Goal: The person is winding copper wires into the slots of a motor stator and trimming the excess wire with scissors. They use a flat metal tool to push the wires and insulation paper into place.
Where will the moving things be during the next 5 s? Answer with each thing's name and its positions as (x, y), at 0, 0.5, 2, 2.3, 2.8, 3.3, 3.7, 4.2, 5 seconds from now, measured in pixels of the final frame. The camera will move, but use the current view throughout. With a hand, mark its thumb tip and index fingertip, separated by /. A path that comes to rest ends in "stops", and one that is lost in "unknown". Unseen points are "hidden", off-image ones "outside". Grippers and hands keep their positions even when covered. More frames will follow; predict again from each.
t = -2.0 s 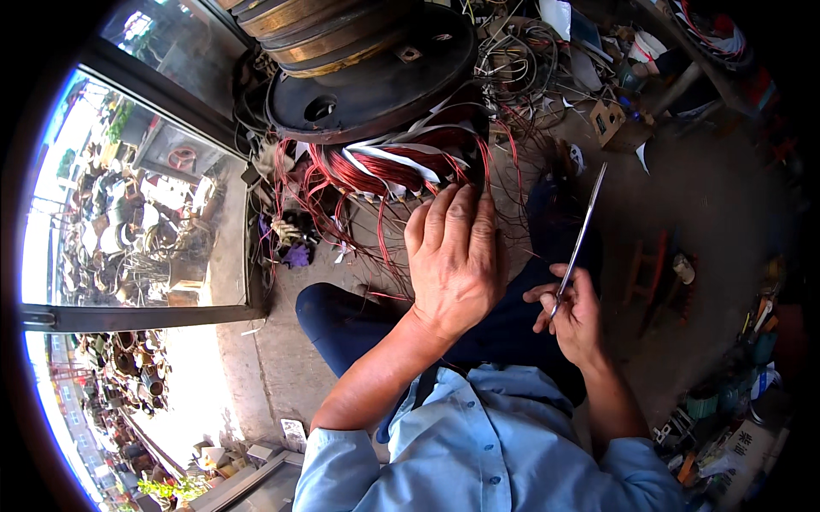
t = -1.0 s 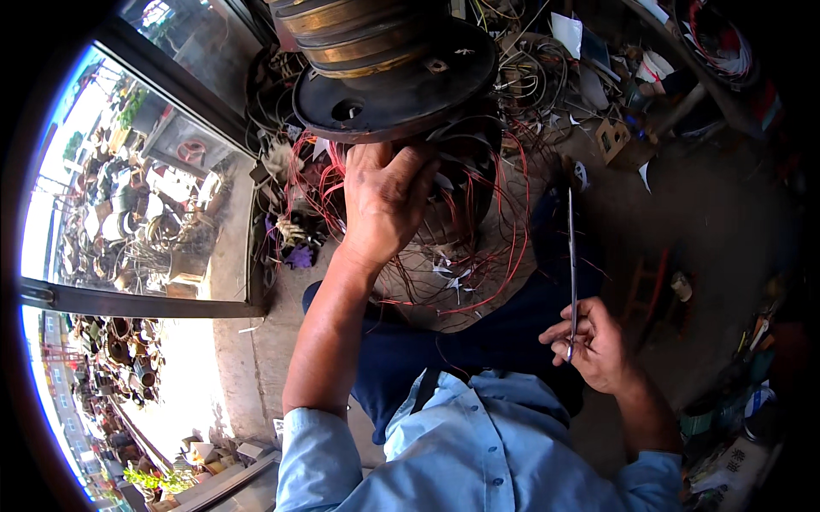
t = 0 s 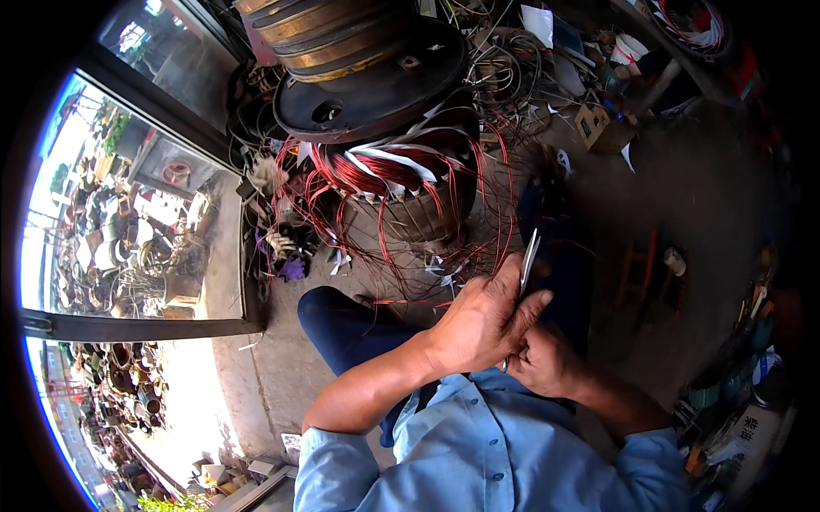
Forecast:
long steel scissors: (524, 282) (550, 207) (486, 147) (495, 139) (481, 128) (426, 132) (483, 143) (460, 159) (454, 140)
left hand: (537, 298)/(529, 265) (483, 235)/(480, 189) (364, 183)/(359, 155) (360, 186)/(356, 161) (358, 184)/(349, 171) (361, 176)/(354, 167) (358, 178)/(365, 146) (363, 178)/(364, 138) (364, 182)/(328, 140)
right hand: (495, 354)/(500, 327) (556, 261)/(564, 231) (582, 155)/(559, 131) (580, 130)/(562, 113) (550, 122)/(536, 105) (511, 114)/(498, 98) (580, 161)/(575, 141) (559, 181)/(555, 161) (537, 142)/(533, 119)

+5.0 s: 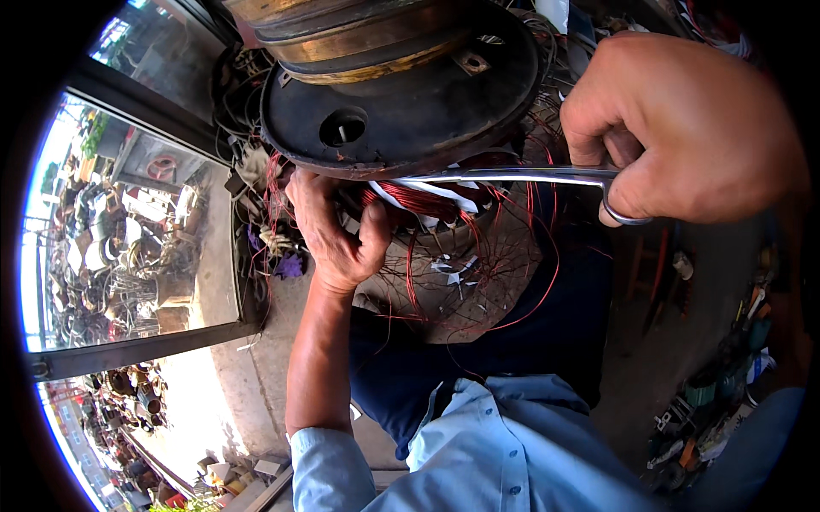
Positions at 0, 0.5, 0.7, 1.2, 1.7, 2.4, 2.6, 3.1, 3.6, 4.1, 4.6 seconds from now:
long steel scissors: (519, 175) (470, 176) (477, 165) (517, 159) (513, 224) (554, 215) (528, 213) (522, 270) (469, 258) (516, 182) (462, 251)
left hand: (384, 205)/(335, 149) (389, 202)/(350, 160) (391, 203)/(354, 160) (386, 203)/(352, 154) (380, 208)/(373, 153) (412, 211)/(417, 163) (411, 208)/(418, 161) (471, 275)/(485, 244) (417, 293)/(432, 261) (416, 232)/(458, 197) (423, 209)/(453, 178)
right hand: (627, 201)/(621, 165) (600, 192)/(594, 150) (593, 184)/(585, 144) (610, 192)/(607, 166) (612, 280)/(613, 257) (609, 277)/(610, 255) (576, 285)/(578, 264) (504, 344)/(514, 325) (467, 324)/(473, 309) (480, 237)/(498, 205) (449, 312)/(460, 298)

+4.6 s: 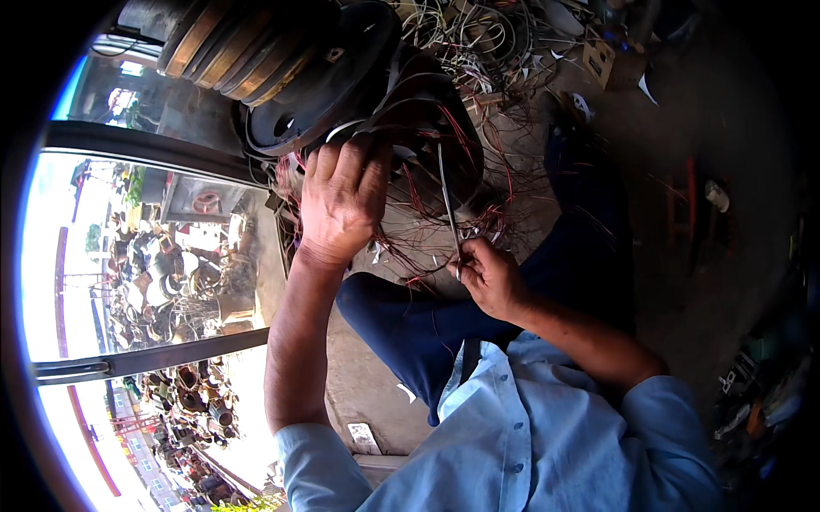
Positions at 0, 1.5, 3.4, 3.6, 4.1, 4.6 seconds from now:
long steel scissors: (450, 207) (461, 156) outside hidden hidden hidden
motor core with red copper windings: (352, 109) (352, 109) (352, 109) (386, 108) (402, 85) (415, 78)
left hand: (378, 170)/(388, 138) (382, 164)/(405, 138) (324, 173)/(279, 158) (235, 113)/(234, 106) (251, 101)/(241, 85) (286, 55)/(273, 31)
right hand: (449, 266)/(457, 251) (519, 176)/(508, 162) outside outside outside outside

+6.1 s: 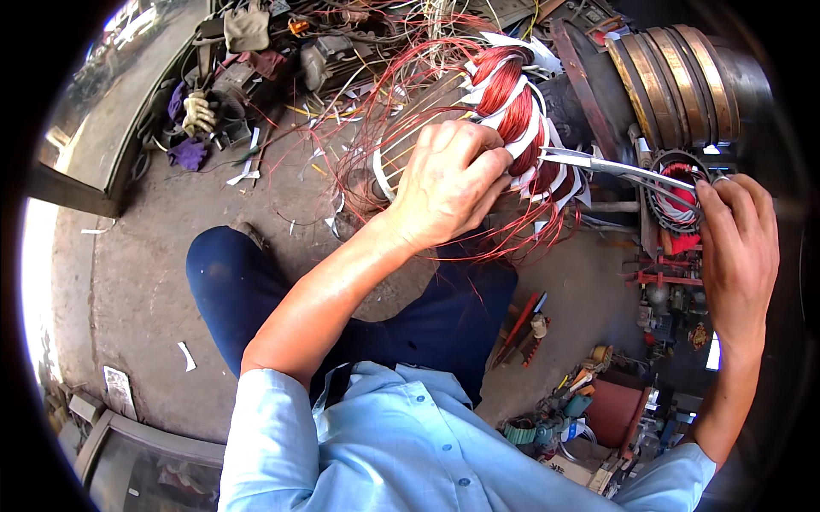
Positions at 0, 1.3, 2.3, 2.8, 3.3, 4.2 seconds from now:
long steel scissors: (618, 170) (585, 140) (570, 140) (572, 157) (527, 236) (541, 215)
left hand: (496, 176)/(504, 156) (490, 159)/(492, 147) (488, 152)/(480, 144) (483, 148)/(476, 141) (479, 155)/(477, 147) (470, 163)/(500, 136)
right hand: (713, 220)/(707, 183) (673, 135)/(670, 118) (662, 141)/(660, 127) (640, 167)/(638, 151) (614, 261)/(614, 246) (471, 262)/(504, 234)

